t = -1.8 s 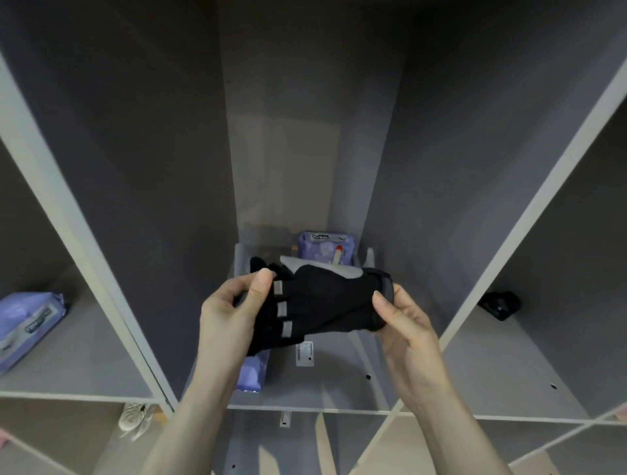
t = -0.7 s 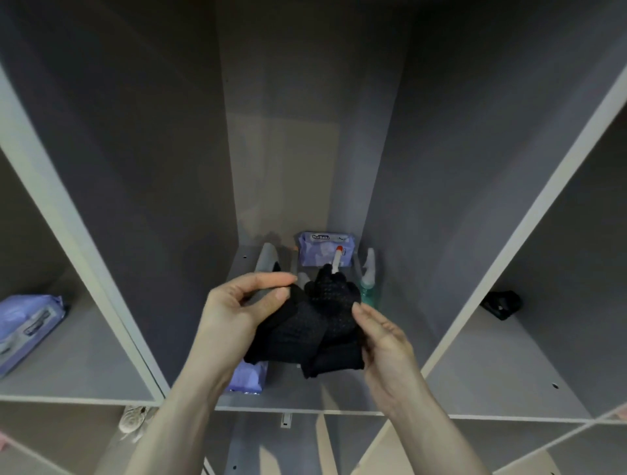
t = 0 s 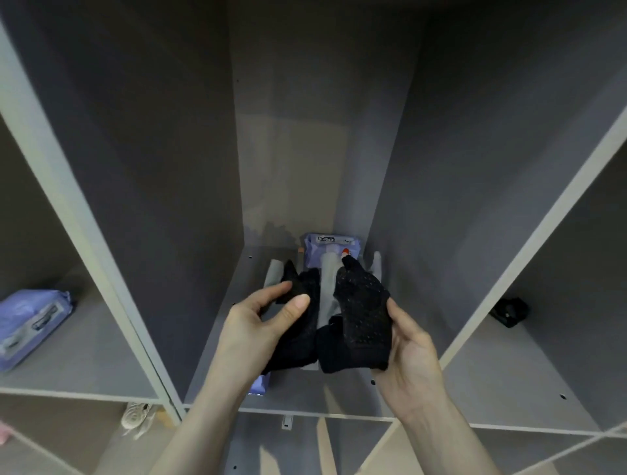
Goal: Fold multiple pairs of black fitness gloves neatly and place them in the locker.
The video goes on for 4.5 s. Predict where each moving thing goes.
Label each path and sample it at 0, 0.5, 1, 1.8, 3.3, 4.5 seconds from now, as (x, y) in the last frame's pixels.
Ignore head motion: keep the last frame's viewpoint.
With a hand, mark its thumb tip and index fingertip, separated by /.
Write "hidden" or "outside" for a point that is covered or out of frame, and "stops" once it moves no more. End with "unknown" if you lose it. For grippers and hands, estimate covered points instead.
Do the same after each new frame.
pair of black and grey fitness gloves: (331, 318) (335, 321) (347, 315) (335, 318) (329, 317) (322, 348)
left hand: (306, 298)/(296, 280) (313, 302)/(313, 304) (333, 318)/(327, 305) (308, 298)/(299, 314) (277, 298)/(268, 246) (298, 308)/(316, 313)
right hand: (383, 299)/(356, 288) (367, 297)/(354, 285) (367, 295)/(355, 285) (345, 316)/(342, 289) (352, 312)/(355, 298) (327, 333)/(321, 317)

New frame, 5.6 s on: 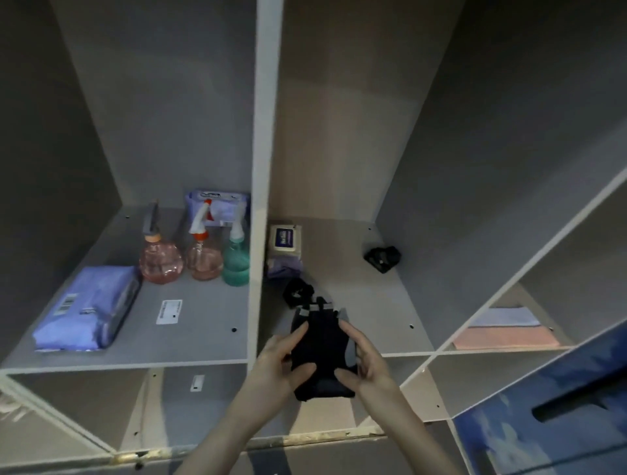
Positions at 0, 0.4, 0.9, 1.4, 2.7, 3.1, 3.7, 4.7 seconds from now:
pair of black and grey fitness gloves: (320, 351) (377, 326) (380, 317) (410, 316) (416, 317) stops
pair of black and grey fitness gloves: (382, 259) (382, 259) (382, 259) (382, 259) (378, 264) (383, 269) (364, 291) (386, 296)
left hand: (311, 364)/(309, 321) (355, 334)/(350, 305) (323, 357)/(328, 340) (318, 359)/(329, 339) (304, 347)/(323, 336) (305, 348)/(322, 336) (354, 278)/(354, 282) (398, 289)/(362, 272)
right hand: (335, 374)/(335, 323) (390, 341)/(381, 304) (368, 350)/(359, 344) (404, 344)/(389, 322) (389, 277)/(379, 253) (389, 274)/(387, 262) (379, 283)/(362, 278) (399, 299)/(404, 284)

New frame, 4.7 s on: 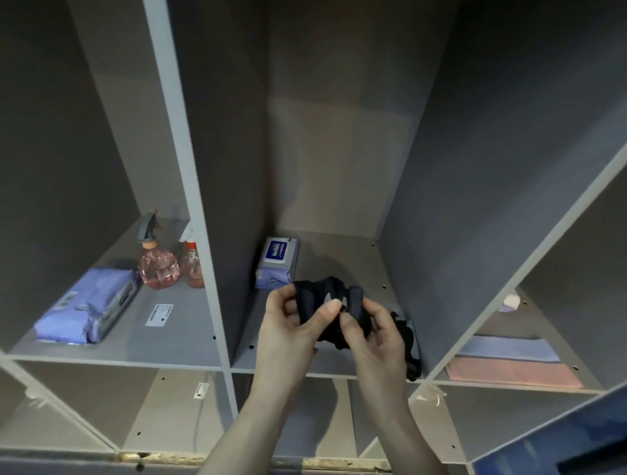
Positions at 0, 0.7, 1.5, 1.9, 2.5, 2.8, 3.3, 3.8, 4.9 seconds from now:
pair of black and grey fitness gloves: (331, 309) (331, 297) (318, 297) (337, 296) (341, 326) (348, 321) (342, 278) (344, 285) (343, 290)
left hand: (336, 302)/(306, 284) (311, 296)/(319, 280) (308, 283)/(307, 282) (318, 297)/(316, 304) (317, 256)/(330, 280) (338, 279)/(336, 277) (355, 272)/(364, 277) (316, 258)/(334, 263) (290, 279)/(301, 287)
right hand: (340, 313)/(346, 298) (352, 314)/(334, 300) (332, 311)/(316, 286) (337, 302)/(336, 283) (348, 314)/(336, 289) (351, 310)/(342, 284) (345, 305)/(356, 260) (395, 270)/(366, 254) (384, 272)/(361, 265)

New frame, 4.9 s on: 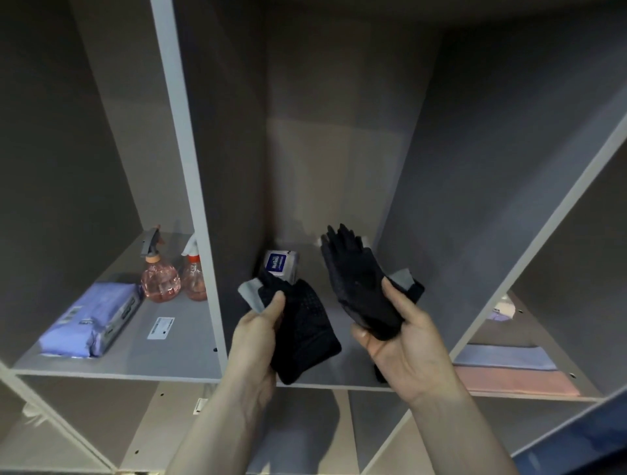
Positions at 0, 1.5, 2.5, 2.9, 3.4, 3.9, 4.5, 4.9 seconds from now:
pair of black and grey fitness gloves: (338, 299) (340, 322) (358, 293) (338, 296) (336, 287) (367, 282) (332, 259) (334, 330)
left hand: (288, 289)/(299, 297) (334, 310)/(334, 308) (349, 295)/(336, 282) (349, 330)/(313, 278) (314, 278)/(302, 249) (320, 276)/(280, 205) (338, 273)/(345, 272) (317, 296)/(335, 301)
right hand: (377, 281)/(355, 275) (383, 301)/(360, 292) (383, 282)/(362, 267) (361, 282)/(339, 273) (378, 275)/(337, 267) (385, 278)/(391, 242) (329, 299)/(338, 268) (352, 321)/(345, 312)

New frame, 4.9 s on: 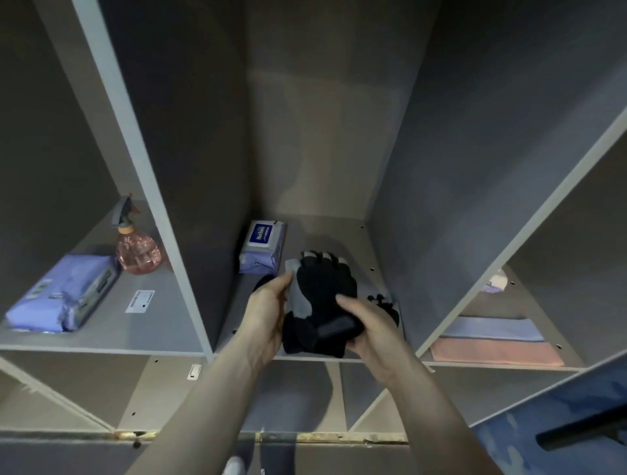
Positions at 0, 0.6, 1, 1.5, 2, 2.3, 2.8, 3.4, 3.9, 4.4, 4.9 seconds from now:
pair of black and grey fitness gloves: (319, 304) (331, 325) (335, 329) (332, 326) (338, 327) (340, 339) stops
black and grey fingerless glove: (263, 283) (263, 283) (263, 283) (263, 283) (263, 283) (263, 283) (273, 295) (317, 284) (305, 290) (234, 291) (235, 267)
left hand: (296, 271)/(315, 277) (310, 302)/(306, 274) (340, 355)/(345, 351) (335, 336)/(347, 324) (339, 343)/(349, 330) (347, 352)/(351, 332) (266, 309)/(269, 290) (308, 285)/(314, 288) (285, 273)/(298, 274) (214, 240)/(253, 251) (218, 243)/(219, 250)
right hand: (332, 298)/(327, 288) (341, 325)/(363, 295) (366, 340)/(358, 325) (362, 371)/(361, 350) (353, 357)/(358, 353) (362, 359)/(365, 343) (348, 346)/(360, 304) (306, 306)/(318, 285) (320, 286)/(315, 293) (259, 291)/(253, 284) (236, 269)/(241, 262)

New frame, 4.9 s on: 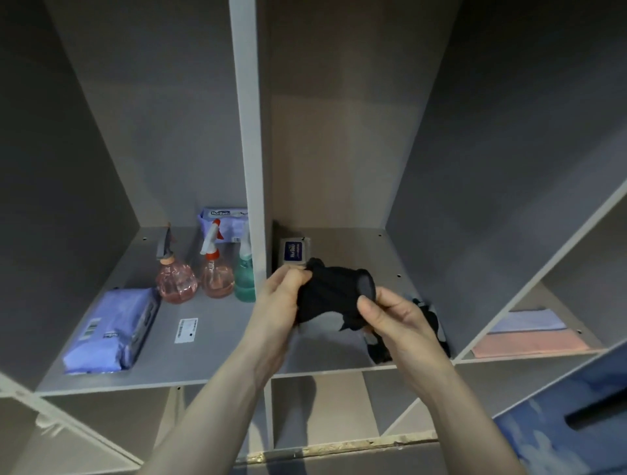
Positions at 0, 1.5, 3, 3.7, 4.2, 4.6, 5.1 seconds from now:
black and grey fingerless glove: (333, 293) (372, 288) (452, 351) (376, 365) outside outside outside
left hand: (310, 272)/(317, 278) (346, 281)/(339, 251) (435, 295)/(436, 304) (358, 349)/(367, 334) (124, 432)/(170, 410) outside outside
right hand: (355, 297)/(341, 289) (415, 296)/(382, 282) (464, 328)/(463, 310) (402, 325)/(380, 303) (162, 443)/(134, 443) outside outside

